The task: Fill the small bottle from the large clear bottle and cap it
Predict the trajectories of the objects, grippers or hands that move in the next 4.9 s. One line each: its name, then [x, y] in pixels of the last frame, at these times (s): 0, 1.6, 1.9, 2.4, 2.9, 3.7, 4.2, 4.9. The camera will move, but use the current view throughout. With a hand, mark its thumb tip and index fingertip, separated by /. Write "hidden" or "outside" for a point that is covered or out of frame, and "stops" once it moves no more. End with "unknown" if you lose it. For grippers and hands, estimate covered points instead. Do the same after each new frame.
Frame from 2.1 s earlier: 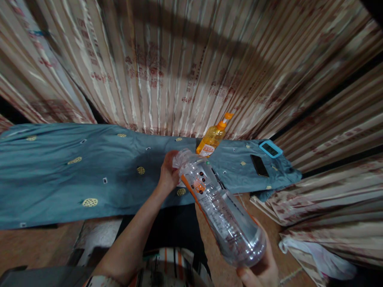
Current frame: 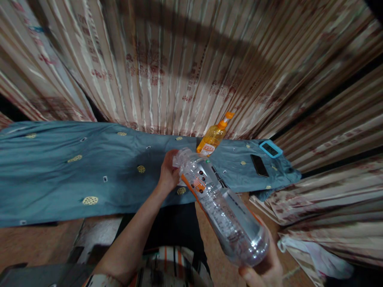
right hand: [238, 263]/[244, 216] [238, 264]/[245, 216] [241, 261]/[246, 216] [238, 266]/[244, 216] [243, 261]/[243, 213] [243, 258]/[244, 214] [242, 261]/[245, 213] [245, 258]/[247, 210]

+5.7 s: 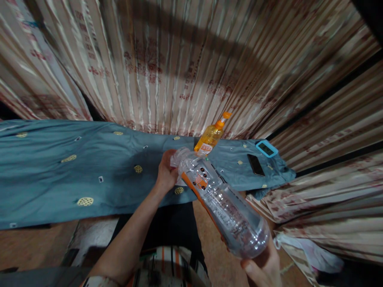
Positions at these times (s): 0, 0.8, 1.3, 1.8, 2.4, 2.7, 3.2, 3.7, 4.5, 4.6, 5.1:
right hand: [237, 259]/[243, 209] [240, 254]/[247, 208] [244, 258]/[245, 206] [240, 251]/[246, 206] [238, 249]/[246, 207] [239, 251]/[246, 207] [239, 251]/[247, 207] [239, 255]/[248, 206] [238, 249]/[246, 205] stops

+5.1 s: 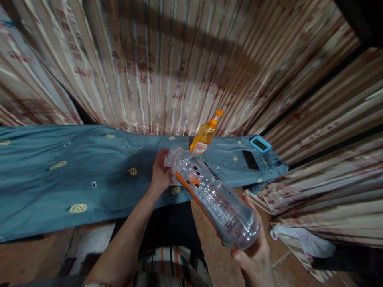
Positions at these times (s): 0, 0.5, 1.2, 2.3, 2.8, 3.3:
right hand: [233, 247]/[240, 201] [232, 246]/[239, 199] [233, 245]/[240, 202] [242, 242]/[242, 203] stops

